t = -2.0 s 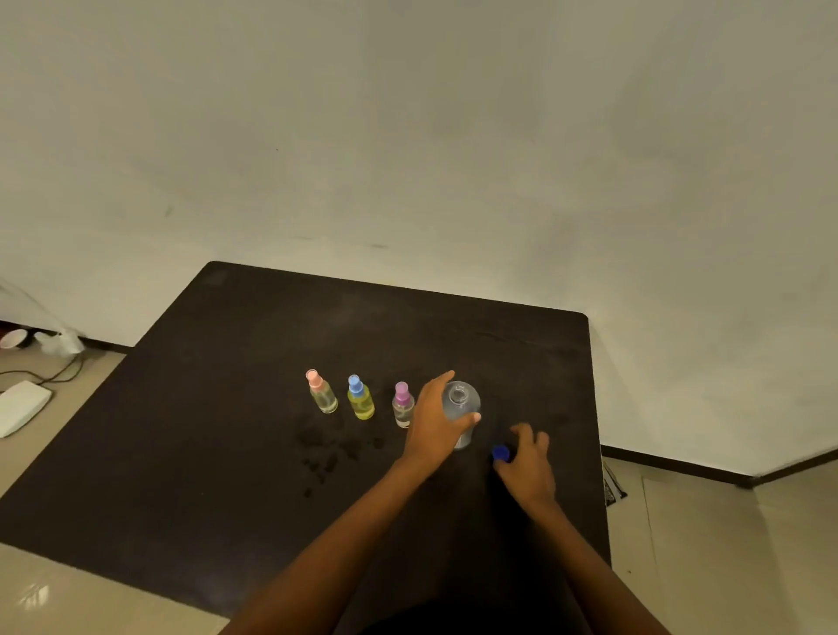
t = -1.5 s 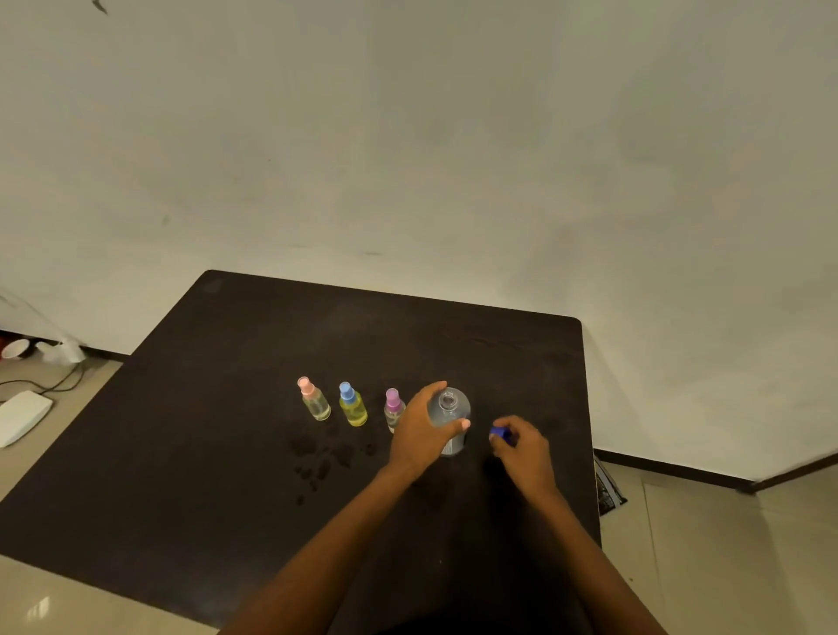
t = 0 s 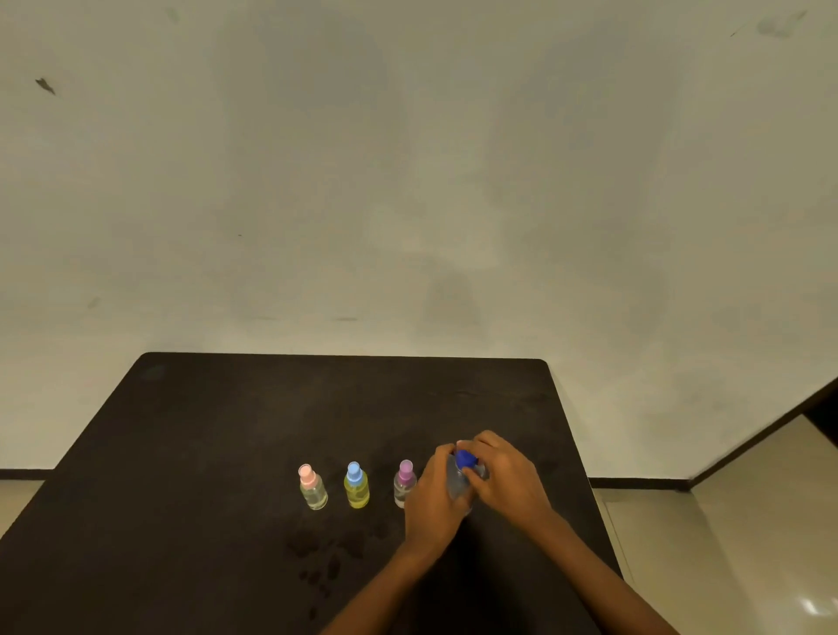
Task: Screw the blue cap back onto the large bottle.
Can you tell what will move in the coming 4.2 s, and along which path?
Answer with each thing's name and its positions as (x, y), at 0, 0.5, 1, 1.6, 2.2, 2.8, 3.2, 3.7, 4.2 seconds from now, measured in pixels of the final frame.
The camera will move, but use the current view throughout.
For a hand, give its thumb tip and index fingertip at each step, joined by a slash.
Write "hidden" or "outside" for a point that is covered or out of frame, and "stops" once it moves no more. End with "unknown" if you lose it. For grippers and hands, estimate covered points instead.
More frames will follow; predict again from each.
left hand: (469, 479)/(456, 445) (492, 479)/(464, 458) (488, 481)/(470, 458) (475, 486)/(467, 461) (485, 482)/(462, 450) (478, 482)/(468, 457) (476, 482)/(469, 460) (484, 481)/(465, 460) (491, 481)/(465, 454)

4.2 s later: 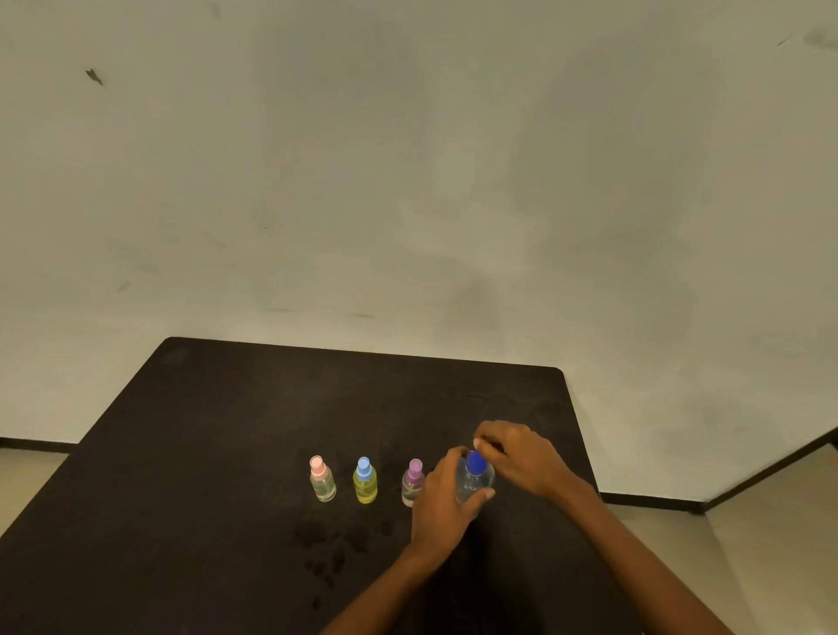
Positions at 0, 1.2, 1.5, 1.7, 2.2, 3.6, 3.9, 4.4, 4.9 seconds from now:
left hand: (500, 488)/(475, 458) (479, 486)/(464, 444) (477, 486)/(462, 443) (481, 484)/(464, 443) (486, 483)/(467, 444) (482, 483)/(484, 466) (492, 488)/(481, 462) (479, 487)/(469, 467) (478, 488)/(467, 450)
right hand: (472, 441)/(471, 443) (463, 470)/(464, 444) (469, 457)/(476, 448) (459, 465)/(470, 447) (467, 469)/(466, 448) (461, 458)/(474, 452) (455, 468)/(479, 449) (462, 459)/(471, 449) (457, 483)/(477, 461)

